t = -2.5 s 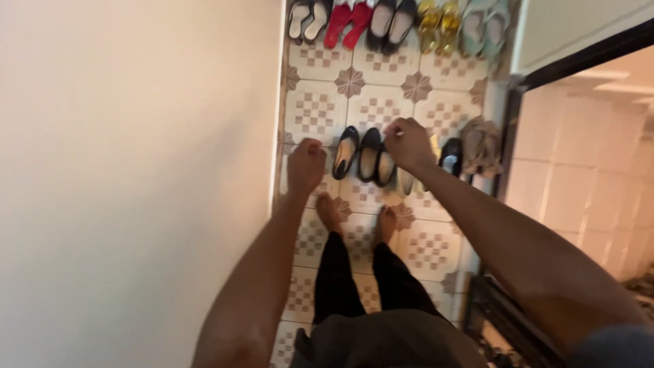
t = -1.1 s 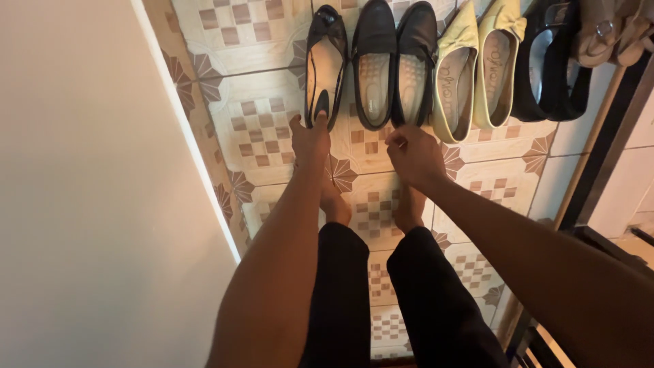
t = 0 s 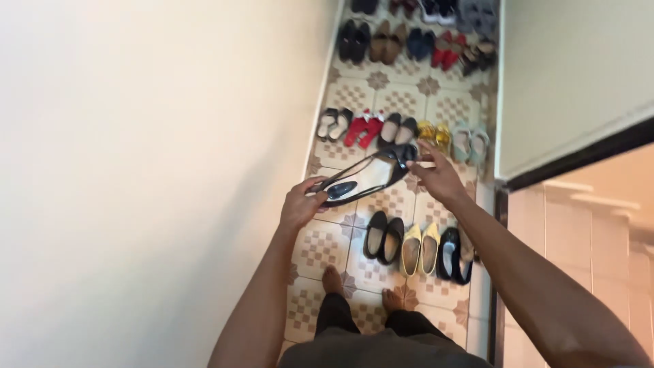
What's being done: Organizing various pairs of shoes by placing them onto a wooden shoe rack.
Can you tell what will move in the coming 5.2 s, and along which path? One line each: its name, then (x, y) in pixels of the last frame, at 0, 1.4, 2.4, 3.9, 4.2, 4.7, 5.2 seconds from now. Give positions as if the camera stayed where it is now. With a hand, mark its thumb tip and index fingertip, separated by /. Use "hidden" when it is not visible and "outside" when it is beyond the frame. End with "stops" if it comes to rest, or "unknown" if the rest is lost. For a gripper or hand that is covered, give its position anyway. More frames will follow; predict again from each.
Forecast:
black peep-toe shoe with bow: (366, 176) outside hidden hidden hidden hidden hidden
left hand: (324, 193)/(325, 179) outside unknown
right hand: (408, 164)/(418, 140) outside outside unknown

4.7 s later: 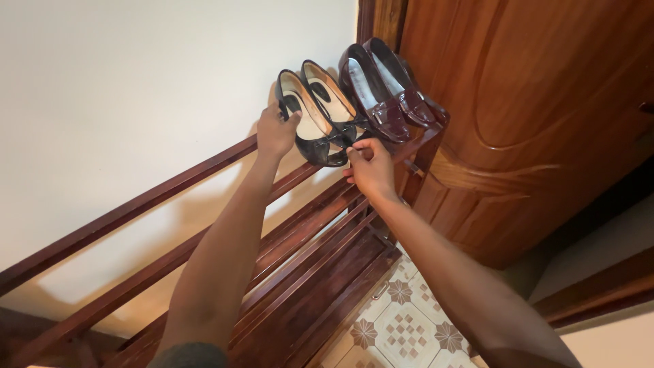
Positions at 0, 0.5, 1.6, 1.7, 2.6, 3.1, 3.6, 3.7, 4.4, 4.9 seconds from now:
left hand: (300, 111)/(287, 98) (387, 94)/(369, 75) outside outside outside outside outside outside outside outside
right hand: (348, 148)/(353, 148) (418, 148)/(422, 143) outside outside unknown

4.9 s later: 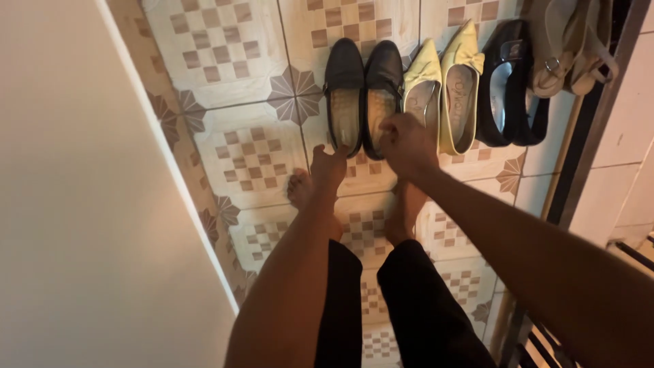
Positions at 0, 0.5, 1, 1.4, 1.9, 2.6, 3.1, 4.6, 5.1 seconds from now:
black leather heeled loafer: (344, 97) (311, 119) (348, 126) (236, 364) hidden outside outside outside outside
left hand: (345, 146)/(322, 144) (305, 177)/(290, 164) (230, 267)/(204, 210) unknown
right hand: (386, 133)/(386, 125) (406, 128)/(404, 113) (491, 98)/outside unknown

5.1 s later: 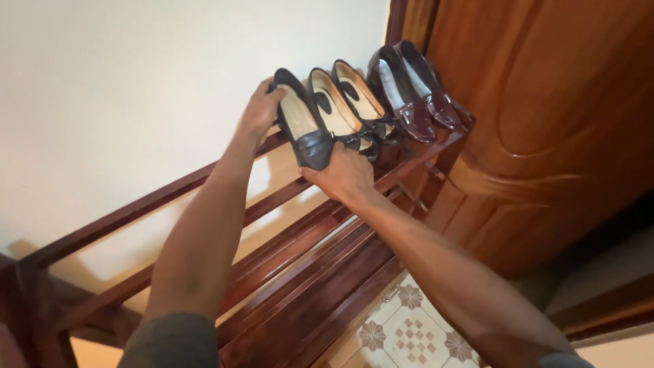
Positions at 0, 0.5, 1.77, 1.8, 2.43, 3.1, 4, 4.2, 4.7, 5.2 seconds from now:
black leather heeled loafer: (301, 120) (297, 125) (301, 140) (302, 139) (303, 144) hidden hidden hidden hidden hidden
left hand: (284, 88)/(283, 78) (283, 94)/(283, 87) (290, 93)/(269, 89) (291, 91)/(266, 85) (438, 134)/(429, 116) outside outside outside outside unknown
right hand: (301, 173)/(337, 158) (297, 172)/(332, 154) (308, 170)/(346, 145) (310, 167)/(347, 144) (469, 184)/(495, 166) outside unknown

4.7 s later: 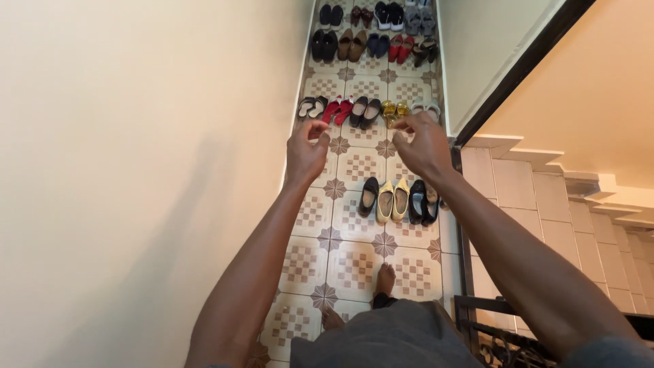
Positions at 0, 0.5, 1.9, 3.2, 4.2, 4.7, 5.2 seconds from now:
black leather heeled loafer: (369, 196) (369, 196) (369, 196) (365, 185) (372, 85) (351, 67) (360, 83)
left hand: (327, 132)/(325, 126) (343, 116)/(341, 112) (349, 185)/(346, 185) (358, 200)/(353, 196) (350, 97)/(351, 96) (320, 75)/(320, 75) (329, 91)/(330, 91)
right hand: (395, 134)/(397, 129) (414, 108)/(414, 104) (385, 175)/(391, 174) (386, 175)/(390, 168) (385, 69)/(391, 65) (384, 43)/(394, 38) (394, 51)/(390, 46)

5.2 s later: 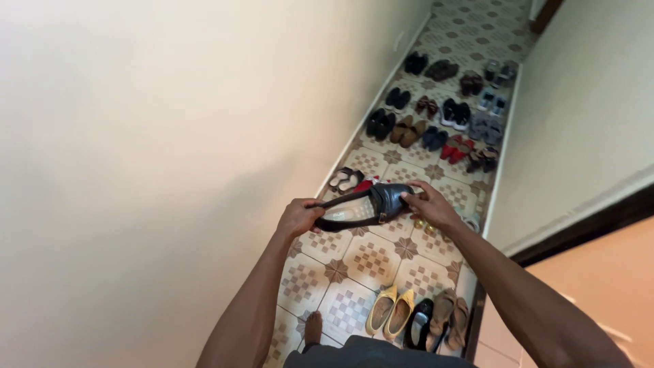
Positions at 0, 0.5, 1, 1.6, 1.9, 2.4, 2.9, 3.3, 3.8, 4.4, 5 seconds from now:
black leather heeled loafer: (363, 208) (338, 215) (301, 249) outside outside outside hidden hidden hidden hidden hidden
left hand: (323, 209)/(327, 206) (291, 215)/(295, 214) (252, 265)/(247, 253) outside outside unknown
right hand: (403, 192)/(405, 182) (377, 199)/(374, 196) (338, 224)/(331, 223) (226, 327)/(234, 331) outside outside outside unknown

